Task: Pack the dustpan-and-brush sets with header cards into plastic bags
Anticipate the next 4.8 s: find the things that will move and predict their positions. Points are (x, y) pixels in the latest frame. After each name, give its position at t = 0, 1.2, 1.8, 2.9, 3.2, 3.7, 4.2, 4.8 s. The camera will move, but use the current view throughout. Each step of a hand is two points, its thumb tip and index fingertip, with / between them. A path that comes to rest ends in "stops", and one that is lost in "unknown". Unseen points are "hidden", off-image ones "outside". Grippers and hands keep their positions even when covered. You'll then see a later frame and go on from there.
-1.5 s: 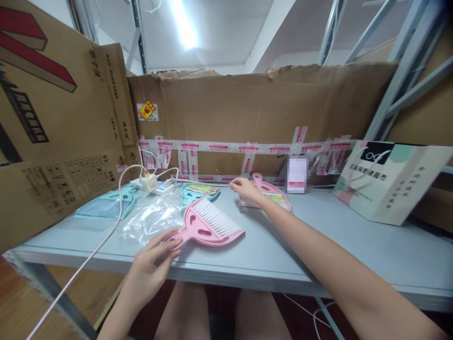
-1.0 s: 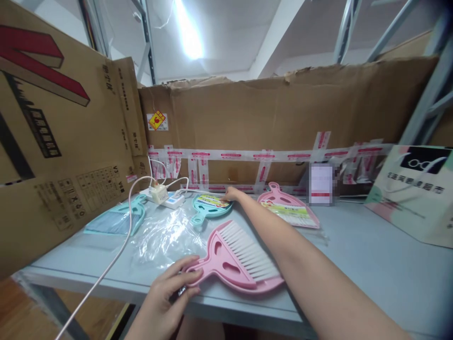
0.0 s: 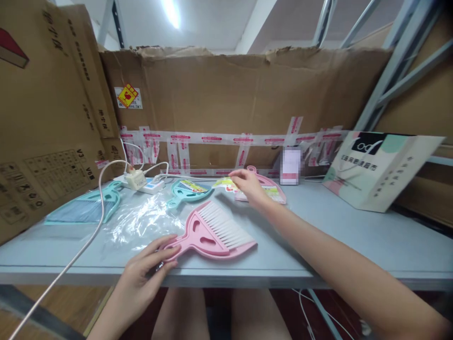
pink dustpan and brush set: (213, 232) (232, 226) (254, 195) (285, 206) (269, 229) (239, 226) (236, 224) (235, 226)
yellow-green header card: (228, 183) (241, 220) (262, 195) (298, 206) (278, 230) (246, 228) (240, 231) (238, 235)
clear plastic bag: (143, 220) (143, 220) (163, 230) (198, 213) (194, 211) (201, 212) (212, 205) (218, 211)
left hand: (173, 261)/(183, 249) (192, 249)/(198, 239) (159, 198)/(152, 191) (179, 225)/(193, 227) (197, 217)/(194, 210) (195, 212)/(196, 217) (207, 236)/(220, 232) (224, 228)/(221, 229)
right hand: (231, 181)/(226, 180) (238, 217)/(231, 219) (262, 196)/(257, 190) (298, 209)/(286, 198) (279, 226)/(271, 213) (250, 225)/(248, 213) (245, 226)/(242, 216) (246, 226)/(239, 219)

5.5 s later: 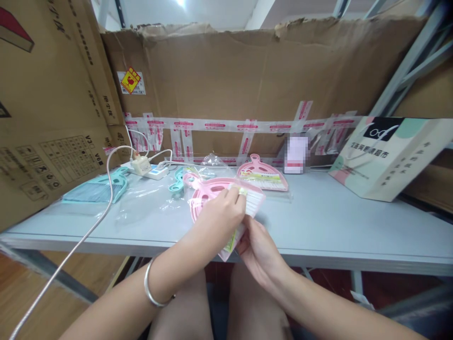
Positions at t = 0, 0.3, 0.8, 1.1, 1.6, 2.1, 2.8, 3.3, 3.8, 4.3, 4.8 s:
pink dustpan and brush set: (221, 200) (226, 206) (228, 204) (228, 203) (214, 176) (217, 175) (212, 174) (213, 173) (212, 172) (215, 172) (221, 209)
yellow-green header card: (232, 236) (231, 214) (229, 211) (228, 209) (207, 175) (212, 170) (205, 168) (205, 167) (203, 168) (207, 169) (208, 201)
clear plastic bag: (216, 192) (221, 194) (218, 197) (219, 196) (213, 173) (215, 171) (212, 174) (213, 175) (212, 177) (213, 178) (220, 217)
left hand: (228, 205)/(235, 208) (186, 198)/(185, 197) (204, 211)/(202, 230) (211, 213)/(203, 202) (194, 186)/(193, 179) (203, 172)/(201, 176) (199, 173)/(194, 171) (200, 180)/(193, 171) (197, 176)/(189, 170) (200, 177)/(191, 173) (196, 225)/(193, 206)
right hand: (235, 210)/(233, 211) (239, 210)/(236, 202) (239, 207)/(236, 200) (236, 205)/(235, 196) (234, 184)/(238, 193) (232, 179)/(233, 173) (232, 182)/(230, 172) (230, 180)/(234, 177) (230, 180)/(233, 180) (233, 178)/(234, 181) (250, 217)/(255, 229)

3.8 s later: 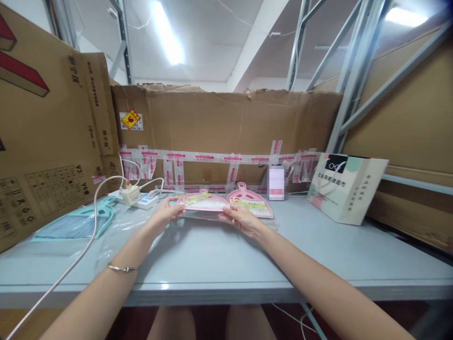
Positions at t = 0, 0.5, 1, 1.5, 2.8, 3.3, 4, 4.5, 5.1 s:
pink dustpan and brush set: (204, 202) (207, 202) (212, 241) (218, 253) (223, 259) (247, 191) (245, 202) (242, 203) (245, 208)
yellow-green header card: (196, 198) (200, 199) (201, 233) (208, 245) (217, 253) (243, 188) (244, 201) (242, 204) (248, 203)
clear plastic bag: (204, 207) (205, 208) (213, 250) (219, 269) (224, 263) (248, 192) (246, 203) (244, 204) (254, 206)
teal dustpan and brush set with header card: (176, 200) (176, 200) (176, 200) (176, 200) (176, 200) (176, 200) (184, 209) (185, 209) (207, 211)
left hand: (190, 206)/(183, 200) (193, 207)/(184, 203) (189, 260)/(186, 239) outside/(193, 272) (190, 272)/(189, 265) (227, 198)/(231, 196) (202, 205)/(196, 195) (178, 224)/(173, 210) (189, 220)/(192, 198)
right hand: (221, 210)/(224, 210) (224, 208)/(225, 211) (241, 248)/(247, 261) outside/(250, 284) (277, 305)/(251, 289) (275, 208)/(265, 204) (266, 219)/(260, 214) (259, 213)/(253, 204) (209, 205)/(209, 204)

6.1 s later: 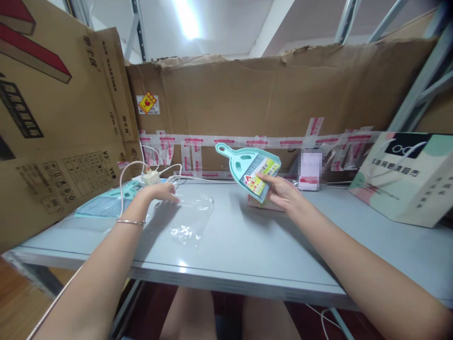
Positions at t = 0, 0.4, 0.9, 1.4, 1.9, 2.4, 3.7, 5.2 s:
teal dustpan and brush set with header card: (253, 171) (253, 172) (269, 163) (273, 163) (274, 174) (277, 275) (256, 249) (227, 228)
clear plastic bag: (185, 217) (187, 231) (220, 194) (223, 201) (214, 220) (215, 228) (233, 221) (224, 216)
left hand: (182, 203)/(180, 195) (191, 198)/(191, 196) (203, 157)/(208, 152) (202, 201)/(202, 206) (200, 231)/(199, 226) (193, 223)/(197, 227) (197, 226)/(190, 210) (213, 229)/(210, 211)
right hand: (256, 176)/(256, 167) (255, 177)/(255, 167) (267, 169)/(269, 159) (270, 169)/(271, 161) (269, 182)/(269, 173) (275, 254)/(272, 239) (248, 242)/(254, 229) (238, 218)/(239, 208)

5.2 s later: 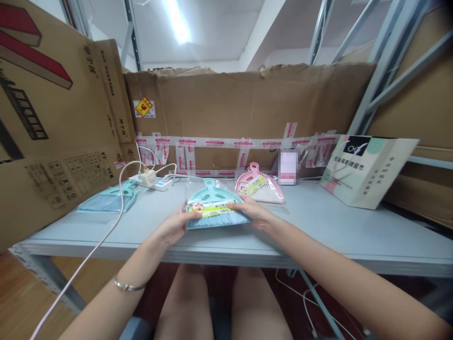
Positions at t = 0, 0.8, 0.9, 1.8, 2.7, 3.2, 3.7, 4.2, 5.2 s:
teal dustpan and brush set with header card: (214, 207) (207, 185) (206, 180) (205, 198) (209, 197) (210, 199) (210, 201) (211, 199) (259, 184)
clear plastic bag: (214, 202) (207, 186) (206, 183) (205, 204) (208, 205) (210, 202) (210, 203) (211, 202) (258, 187)
left hand: (205, 212)/(203, 200) (194, 185)/(196, 181) (192, 187)/(196, 179) (193, 202)/(186, 212) (191, 239)/(198, 209) (196, 206)/(191, 216) (194, 204)/(186, 208) (190, 198)/(184, 207) (241, 184)/(237, 187)
right hand: (225, 204)/(227, 197) (222, 191)/(222, 184) (223, 189)/(224, 184) (222, 196)/(227, 203) (234, 213)/(231, 214) (229, 204)/(232, 209) (230, 205)/(230, 200) (234, 204)/(231, 198) (279, 192)/(280, 190)

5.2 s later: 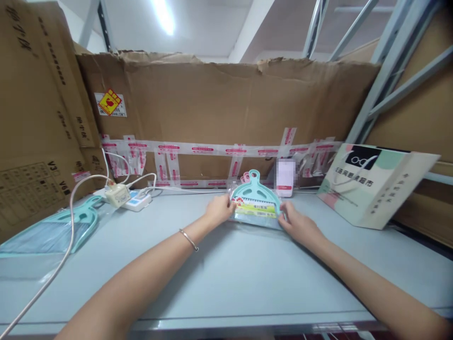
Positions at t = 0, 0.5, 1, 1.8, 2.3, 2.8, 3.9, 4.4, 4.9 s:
teal dustpan and brush set with header card: (256, 203) (254, 203) (253, 208) (181, 243) (198, 226) (198, 223) (173, 209) (183, 231) (180, 223)
clear plastic bag: (255, 207) (254, 208) (253, 210) (185, 244) (194, 234) (198, 229) (228, 214) (274, 228) (314, 240)
left hand: (235, 203)/(230, 207) (241, 205)/(226, 208) (224, 204)/(221, 213) (170, 216)/(172, 217) (162, 211)/(166, 203) (162, 206)/(154, 206) (160, 207)/(165, 203) (178, 224)/(179, 221) (176, 215)/(170, 213)
right hand: (281, 214)/(281, 211) (281, 210)/(287, 204) (277, 212)/(282, 206) (221, 194)/(224, 196) (224, 200)/(227, 207) (224, 203)/(228, 206) (227, 196)/(227, 197) unknown

